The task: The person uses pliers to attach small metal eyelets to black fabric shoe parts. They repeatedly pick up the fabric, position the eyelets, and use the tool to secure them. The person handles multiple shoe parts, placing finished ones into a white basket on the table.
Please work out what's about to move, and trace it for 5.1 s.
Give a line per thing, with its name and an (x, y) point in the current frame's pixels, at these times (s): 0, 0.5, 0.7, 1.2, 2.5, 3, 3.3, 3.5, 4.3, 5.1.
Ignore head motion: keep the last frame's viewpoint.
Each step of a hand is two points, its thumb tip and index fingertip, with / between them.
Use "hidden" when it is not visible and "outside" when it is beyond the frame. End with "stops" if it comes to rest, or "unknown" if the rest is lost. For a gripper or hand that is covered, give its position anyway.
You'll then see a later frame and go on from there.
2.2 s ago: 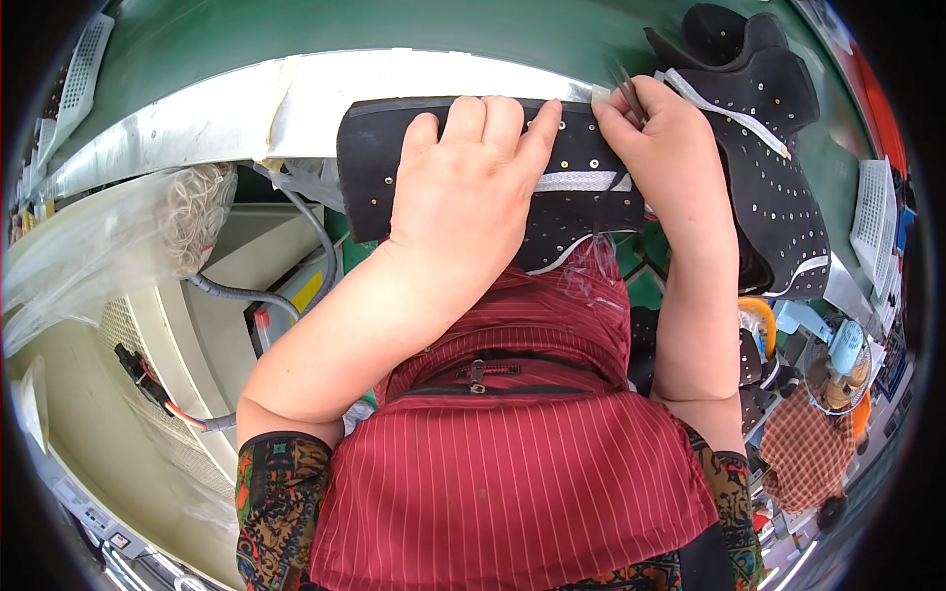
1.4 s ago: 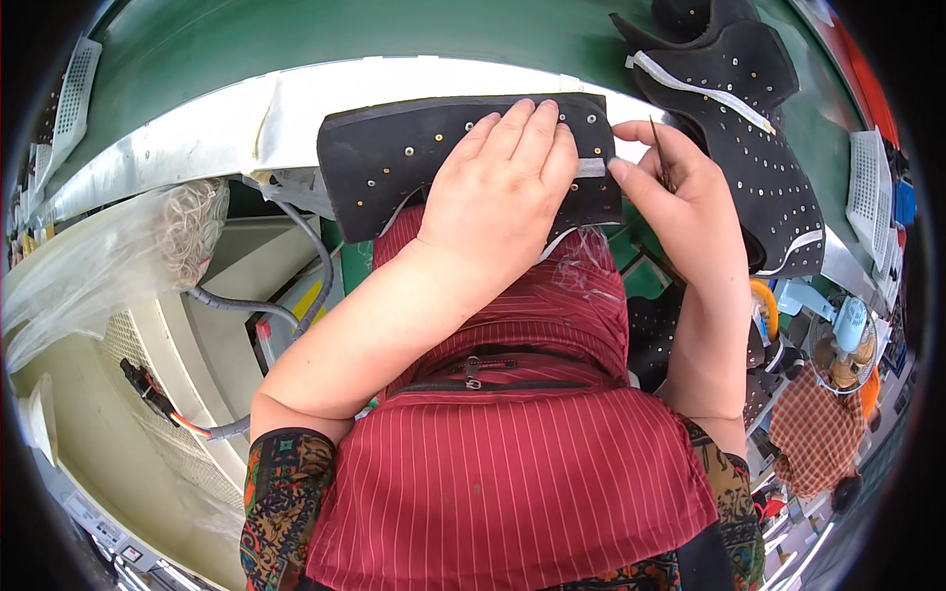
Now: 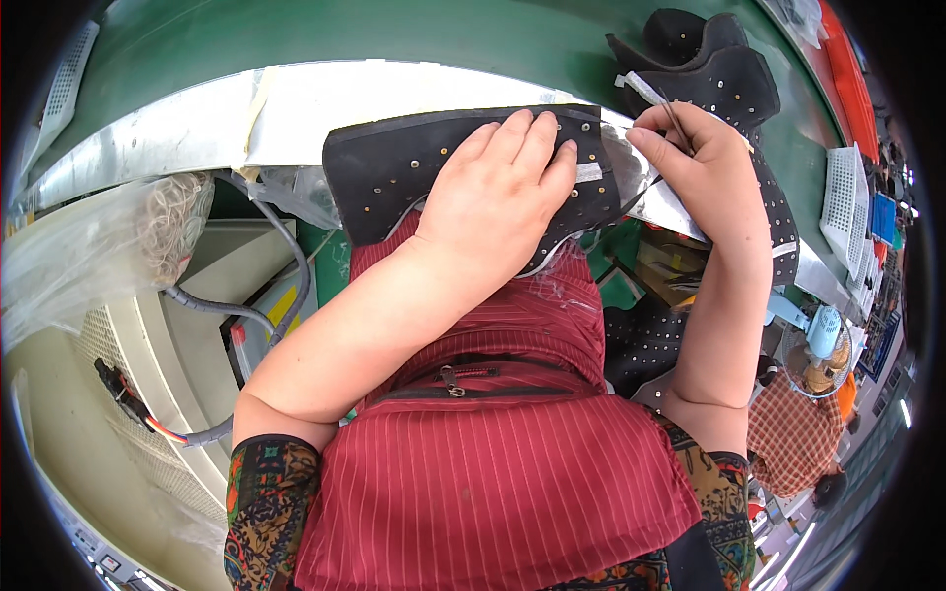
black studded fabric shoe part: (455, 174) (452, 170) (446, 173) (446, 178) (495, 374) (269, 410) (137, 411) (134, 400) (247, 400) (444, 426)
black thread snips: (677, 127) (667, 127) (661, 124) (653, 129) (592, 357) (650, 354) (759, 403) hidden hidden (520, 368)
long black adhesive tape strip: (618, 127) (616, 110) (612, 109) (609, 112) (522, 350) (471, 424) (573, 558) (480, 209) (308, 370) (404, 384)
left hand: (534, 188)/(570, 146) (535, 186)/(566, 141) (536, 178)/(566, 124) (550, 149)/(576, 109) (419, 344)/(447, 331) (108, 465)/(84, 453) unknown
right hand: (640, 139)/(652, 134) (645, 116)/(648, 104) (639, 119)/(643, 104) (635, 122)/(641, 107) (565, 386)/(562, 360) (641, 360)/(649, 344) (750, 401)/(754, 392) unknown

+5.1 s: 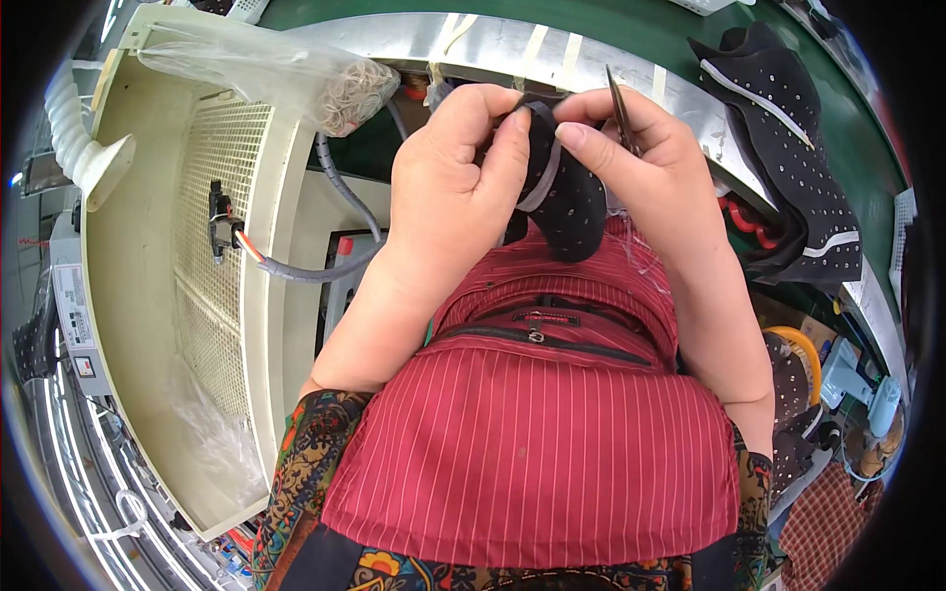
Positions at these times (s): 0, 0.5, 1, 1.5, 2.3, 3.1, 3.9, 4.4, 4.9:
black studded fabric shoe part: (559, 185) (563, 185) (565, 186) (551, 179) (558, 173) (549, 180) (556, 190) (569, 196) (574, 198)
black thread snips: (621, 115) (641, 124) (628, 123) (610, 144) (638, 127) (621, 145) (693, 162) (692, 130) (657, 118)
long black adhesive tape strip: (544, 115) (559, 120) (555, 115) (547, 122) (537, 115) (548, 147) (585, 159) (585, 143) (574, 142)
left hand: (522, 123)/(519, 108) (537, 131)/(539, 108) (539, 128)/(543, 118) (525, 115)/(533, 122) (490, 107)/(502, 106) (522, 157)/(527, 102) (522, 167)/(545, 150) (526, 180)/(557, 155) (524, 188)/(561, 148)
right hand: (567, 132)/(565, 126) (581, 134)/(574, 132) (573, 131)/(579, 133) (572, 144)/(587, 137) (584, 129)/(592, 128) (576, 156)/(599, 159) (641, 172)/(650, 156) (629, 135)/(642, 131) (606, 133)/(620, 130)

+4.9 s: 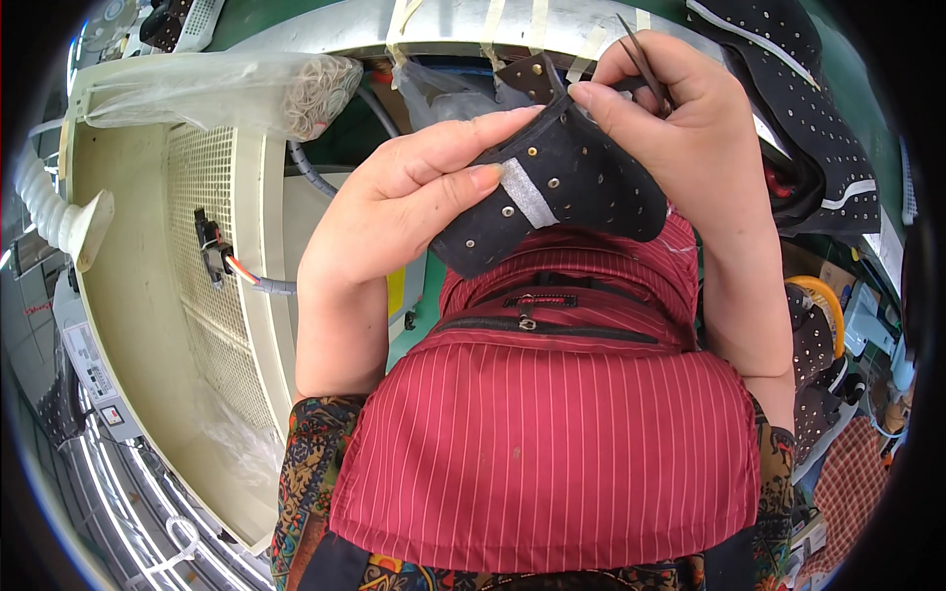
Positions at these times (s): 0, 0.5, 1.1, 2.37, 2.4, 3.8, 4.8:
black studded fabric shoe part: (559, 177) (556, 211) (567, 173) (564, 189) (564, 189) (596, 225) (594, 205)
black thread snips: (646, 71) (621, 112) (617, 129) (682, 83) (683, 82) (638, 163) (679, 101)
long black adhesive tape strip: (550, 112) (552, 159) (537, 131) (576, 116) (576, 115) (574, 177) (584, 127)
left hand: (497, 177)/(536, 121) (473, 205)/(528, 159) (499, 156)/(506, 123) (516, 174)/(546, 129) (516, 174)/(547, 130) (542, 203)/(551, 177) (560, 170)/(589, 130)
right hand: (587, 95)/(604, 89) (575, 132)/(563, 110) (569, 132)/(592, 110) (622, 106)/(645, 99) (621, 106)/(644, 99) (610, 189)/(616, 163) (636, 124)/(652, 95)

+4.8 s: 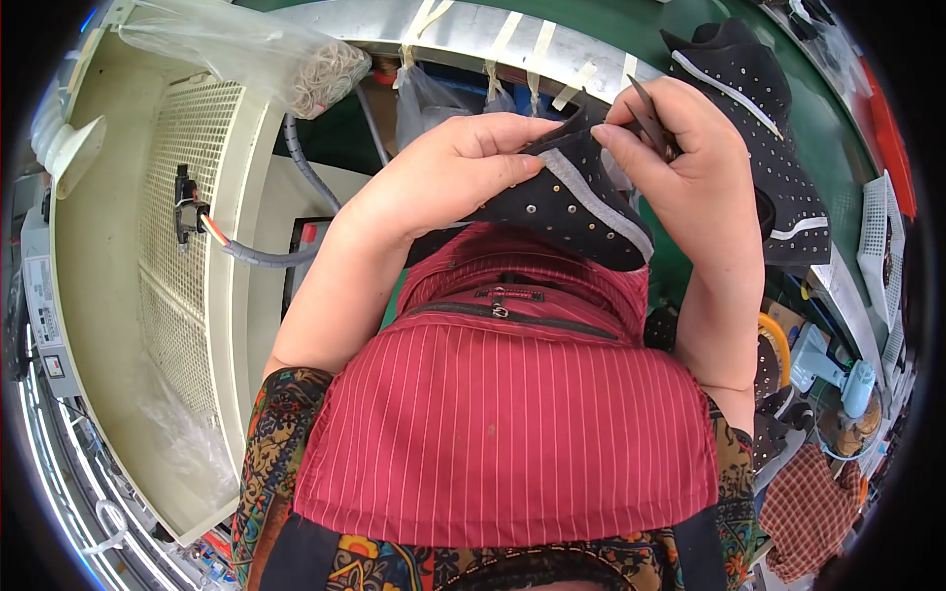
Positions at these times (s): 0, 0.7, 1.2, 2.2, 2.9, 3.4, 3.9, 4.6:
black studded fabric shoe part: (569, 199) (571, 210) (572, 215) (570, 200) (571, 208) (530, 149) (414, 119) (504, 20)
black thread snips: (650, 121) (628, 123) (605, 135) (617, 135) (601, 141) (615, 180) (680, 219) (654, 173)
long black adhesive tape strip: (569, 134) (563, 135) (557, 142) (558, 148) (557, 149) (532, 111) (455, 87) (669, 158)
left hand: (544, 166)/(571, 141) (540, 164)/(553, 153) (543, 171)/(558, 151) (535, 188)/(560, 156) (542, 166)/(550, 146) (462, 103)/(453, 97) (276, 74)/(268, 67) (354, 19)/outside
right hand: (613, 135)/(629, 115) (592, 137)/(609, 124) (578, 150)/(593, 129) (590, 149)/(600, 134) (577, 156)/(584, 137) (621, 171)/(613, 134) (660, 189)/(662, 166) (847, 384)/(849, 372)

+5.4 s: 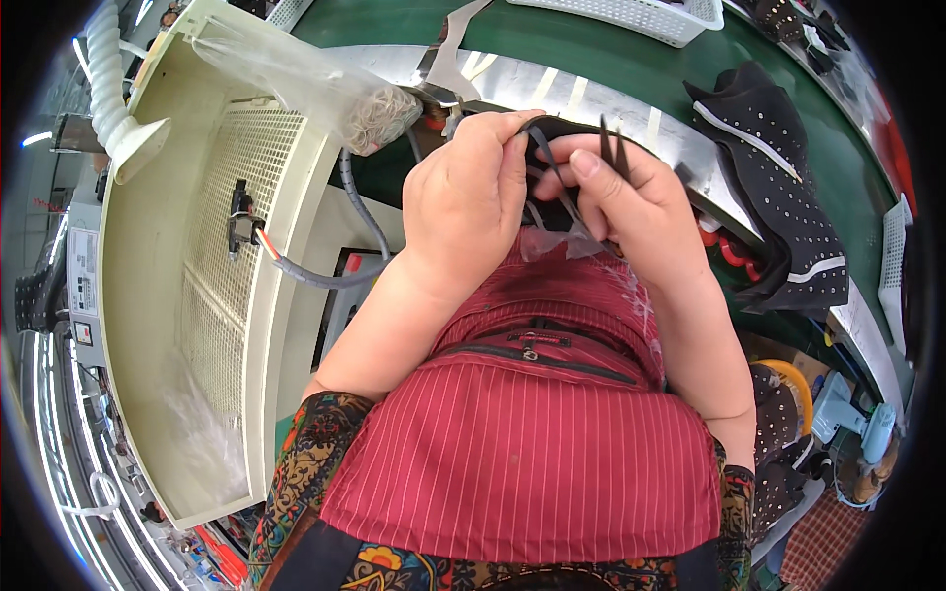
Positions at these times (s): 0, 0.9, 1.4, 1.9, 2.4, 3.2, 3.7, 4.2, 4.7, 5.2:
black studded fabric shoe part: (550, 165) (570, 190) (561, 199) (548, 228) (559, 186) (586, 214) (564, 214) (564, 232) (566, 193) (581, 194)
black thread snips: (615, 157) (656, 168) (633, 172) (590, 193) (702, 192) (691, 163) (653, 196) (624, 204) (721, 238) (698, 258)
long black adhesive tape strip: (554, 170) (572, 150) (561, 168) (552, 190) (599, 177) (603, 179) (583, 192) (574, 199) (617, 193) (584, 203)
left hand: (525, 137)/(522, 122) (540, 155)/(552, 151) (533, 169)/(541, 153) (553, 211)/(578, 177) (519, 167)/(541, 131) (530, 194)/(560, 153) (513, 212)/(545, 184) (549, 213)/(556, 204) (535, 177)/(548, 155) (534, 183)/(557, 147)
right hand: (574, 160)/(549, 159) (607, 166)/(616, 170) (589, 181)/(603, 176) (568, 203)/(583, 186) (646, 195)/(661, 191) (639, 167)/(669, 182) (621, 193)/(638, 189) (595, 213)/(617, 200) (692, 219)/(705, 209) (641, 267)/(655, 233)

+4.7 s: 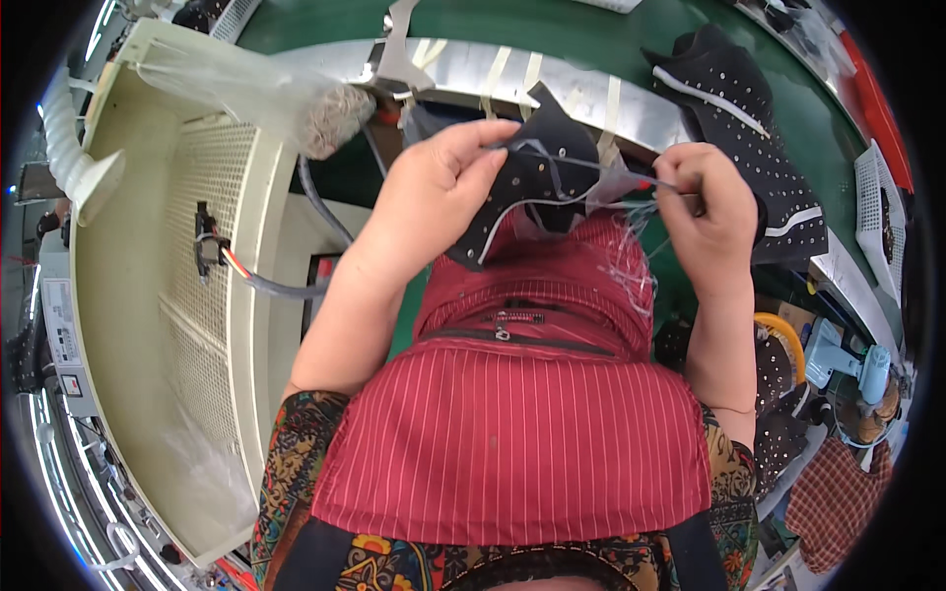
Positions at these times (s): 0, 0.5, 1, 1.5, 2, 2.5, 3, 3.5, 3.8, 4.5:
black studded fabric shoe part: (532, 170) (547, 169) (551, 167) (552, 160) (482, 155) (510, 150) (544, 186) (555, 195) (554, 200) (557, 224)
black thread snips: (695, 199) (675, 221) (660, 170) (620, 176) (739, 238) (546, 178) (663, 139) (638, 127) (626, 133) (625, 148)
long black adhesive tape strip: (584, 164) (551, 178) (550, 185) (551, 163) (502, 167) (509, 153) (561, 160) (563, 160) (563, 167) (561, 189)
left hand: (498, 157)/(509, 133) (498, 163)/(518, 124) (505, 164)/(516, 112) (510, 163)/(527, 117) (447, 146)/(450, 105) (474, 156)/(485, 113) (497, 185)/(517, 162) (497, 197)/(529, 175) (500, 202)/(531, 180) (521, 237)/(542, 201)
right hand: (663, 183)/(676, 171) (618, 235)/(628, 200) (618, 174)/(630, 166) (586, 175)/(597, 169) (734, 238)/(741, 223) (530, 181)/(542, 158) (613, 154)/(622, 148) (599, 144)/(609, 140) (591, 144)/(592, 135) (590, 166)/(601, 161)

